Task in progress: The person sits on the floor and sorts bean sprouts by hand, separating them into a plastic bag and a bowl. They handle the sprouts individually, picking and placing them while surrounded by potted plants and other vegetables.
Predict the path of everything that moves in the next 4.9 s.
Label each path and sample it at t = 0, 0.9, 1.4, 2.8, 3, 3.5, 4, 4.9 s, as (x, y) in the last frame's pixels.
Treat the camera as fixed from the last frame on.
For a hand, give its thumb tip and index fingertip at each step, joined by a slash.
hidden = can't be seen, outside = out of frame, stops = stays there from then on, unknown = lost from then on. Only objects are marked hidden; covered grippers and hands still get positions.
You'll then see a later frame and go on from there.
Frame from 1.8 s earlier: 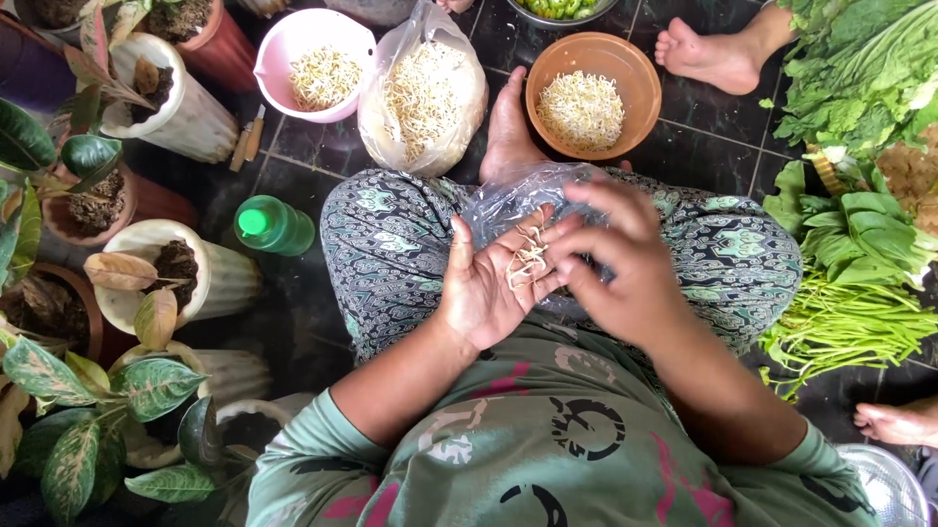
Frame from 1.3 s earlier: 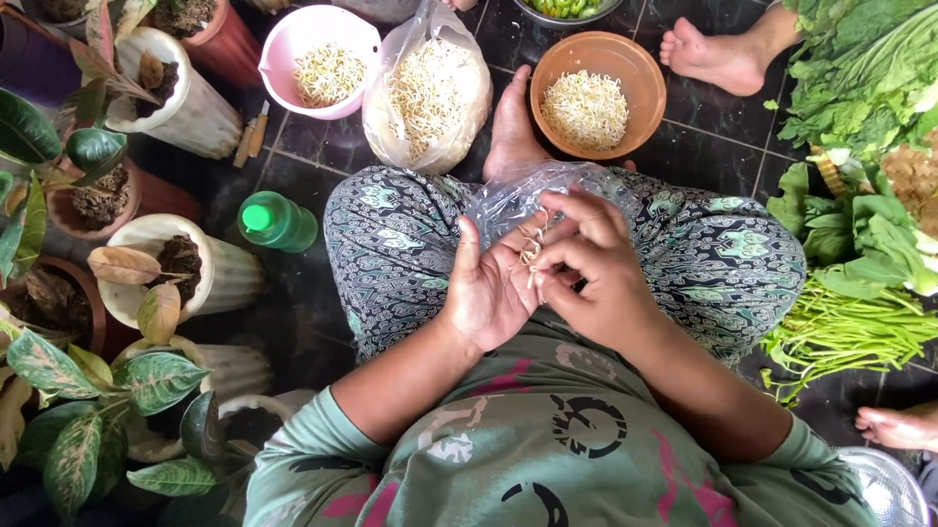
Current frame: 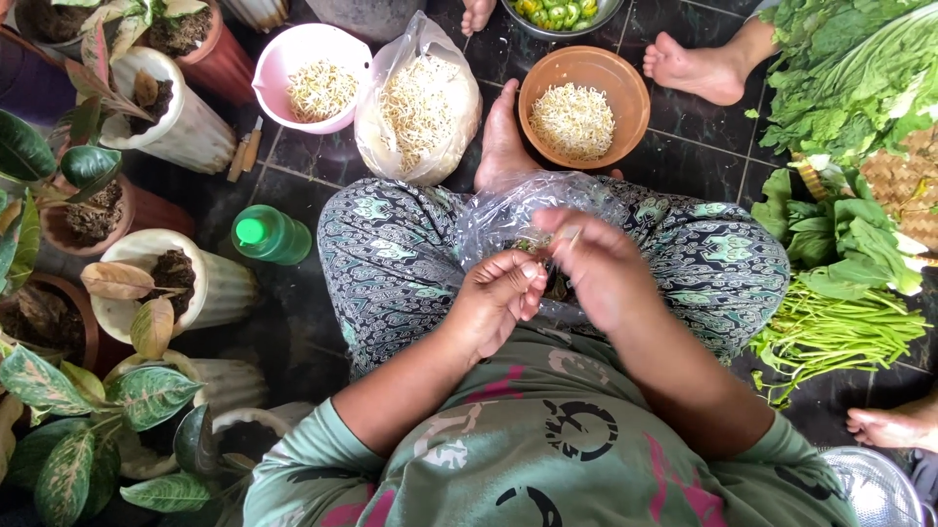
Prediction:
left hand: (534, 265)/(539, 273) (450, 229)/(549, 217) (496, 239)/(554, 234) (536, 279)/(537, 271) (490, 240)/(492, 231) (485, 274)/(519, 256) (509, 280)/(525, 277) (428, 145)/(419, 149)
right hand: (557, 244)/(549, 232) (536, 270)/(528, 263) (557, 257)/(558, 252) (557, 272)/(554, 261) (627, 210)/(629, 214) (618, 144)/(612, 153) (621, 137)/(627, 90) (645, 180)/(640, 176)

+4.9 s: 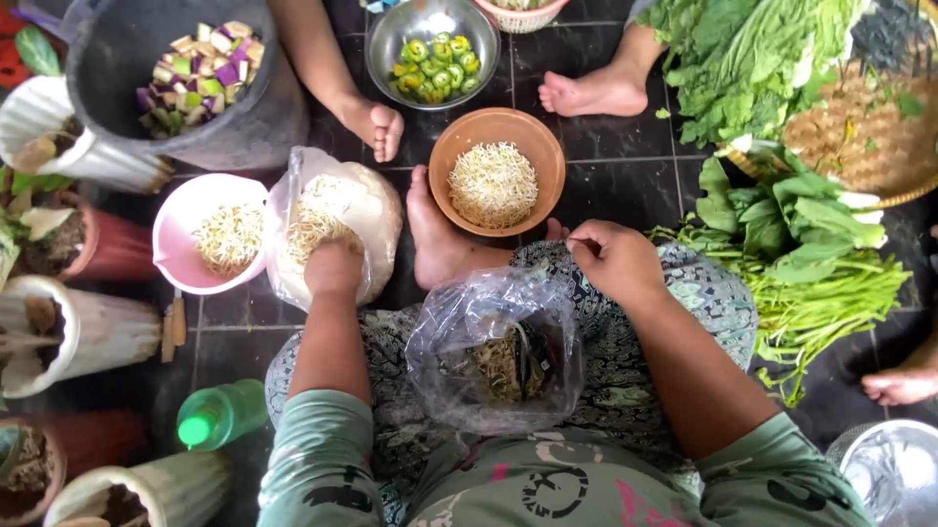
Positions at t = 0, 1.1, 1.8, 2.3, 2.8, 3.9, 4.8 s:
small handful of bean sprouts: hidden (329, 251) (356, 264) (510, 405) (509, 400) (509, 400) (478, 376)
left hand: (356, 252)/(350, 256) (317, 230)/(322, 232) (354, 252)/(368, 254) (515, 389)/(525, 400) (512, 381)/(523, 391) (531, 389)/(524, 389) (457, 364)/(497, 341)
right hand: (577, 242)/(571, 239) (580, 236)/(577, 233) (576, 236)/(573, 228) (536, 404)/(525, 392) (545, 389)/(550, 382) (533, 398)/(537, 389) (546, 359)/(532, 350)

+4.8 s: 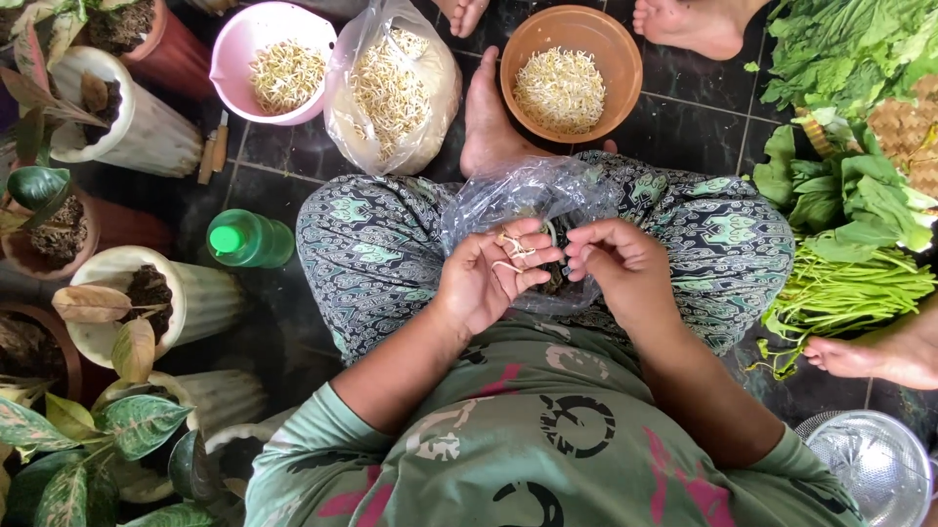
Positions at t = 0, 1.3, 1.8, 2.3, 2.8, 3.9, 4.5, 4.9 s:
small handful of bean sprouts: (511, 253) (529, 273) (510, 246) (505, 248) (500, 246) (513, 265) (501, 260) (480, 251)
left hand: (495, 236)/(539, 225) (526, 242)/(559, 243) (454, 214)/(517, 195) (457, 218)/(511, 194) (497, 236)/(502, 199) (521, 240)/(525, 251) (502, 243)/(505, 239) (448, 218)/(493, 215)
right hand: (583, 250)/(574, 237) (558, 230)/(540, 211) (593, 243)/(576, 228) (553, 230)/(534, 222) (536, 233)/(518, 224) (533, 251)/(536, 242) (602, 146)/(594, 139) (556, 96)/(557, 79)

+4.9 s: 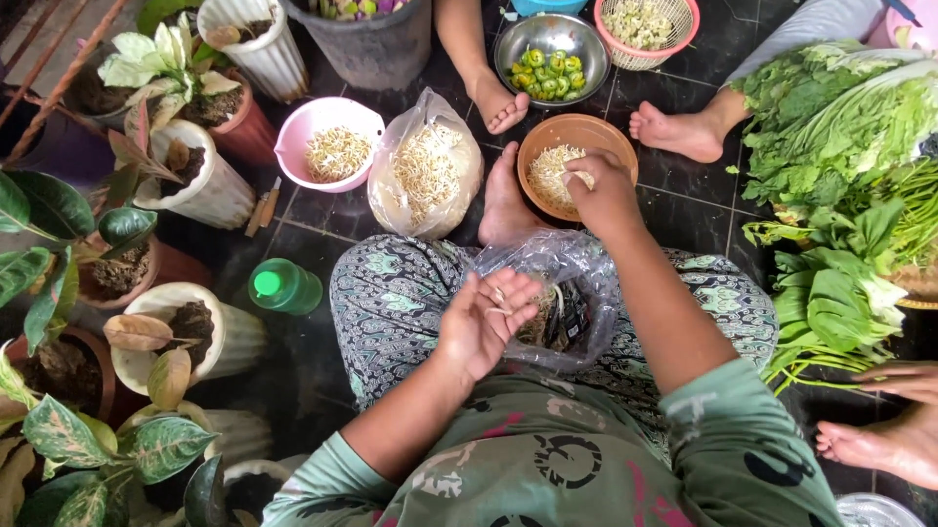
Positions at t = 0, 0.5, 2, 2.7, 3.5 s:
small handful of bean sprouts: (498, 302) (504, 280) hidden hidden hidden
left hand: (473, 271)/(512, 271) (418, 251)/(521, 220) (539, 331)/(554, 305) (538, 328)/(553, 315) (502, 318)/(539, 282)
right hand: (567, 179)/(568, 166) (529, 299)/(516, 281) (616, 236)/(619, 217) (637, 250)/(639, 245) (642, 249)/(635, 243)

